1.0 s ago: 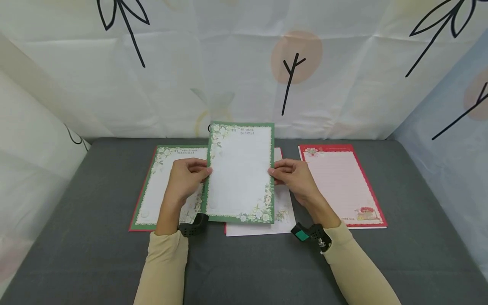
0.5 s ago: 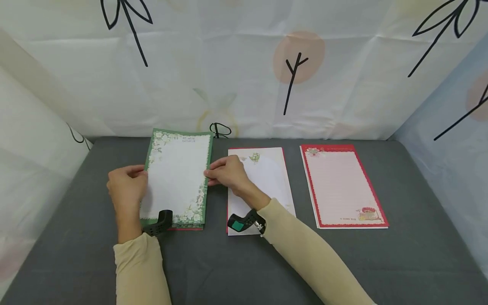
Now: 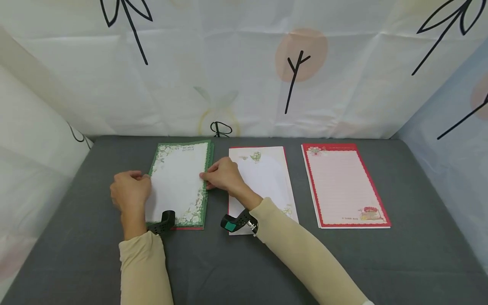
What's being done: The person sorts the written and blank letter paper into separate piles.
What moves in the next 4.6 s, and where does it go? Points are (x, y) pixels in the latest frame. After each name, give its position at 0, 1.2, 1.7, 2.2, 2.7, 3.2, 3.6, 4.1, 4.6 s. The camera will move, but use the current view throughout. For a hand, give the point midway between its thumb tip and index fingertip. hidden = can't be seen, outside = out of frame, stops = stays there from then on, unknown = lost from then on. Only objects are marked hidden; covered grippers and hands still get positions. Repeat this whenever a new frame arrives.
white letter paper with leaf sprigs: (262, 187) (262, 187) (260, 187) (258, 183) (259, 179) (262, 174) (289, 168) (342, 180) (338, 181)
left hand: (139, 176) (227, 175) (230, 175) (230, 172) (228, 176) (230, 173) (256, 166) (312, 173) (301, 171)
right hand: (200, 176) (288, 173) (285, 177) (284, 174) (286, 177) (292, 172) (322, 159) (371, 168) (354, 160)

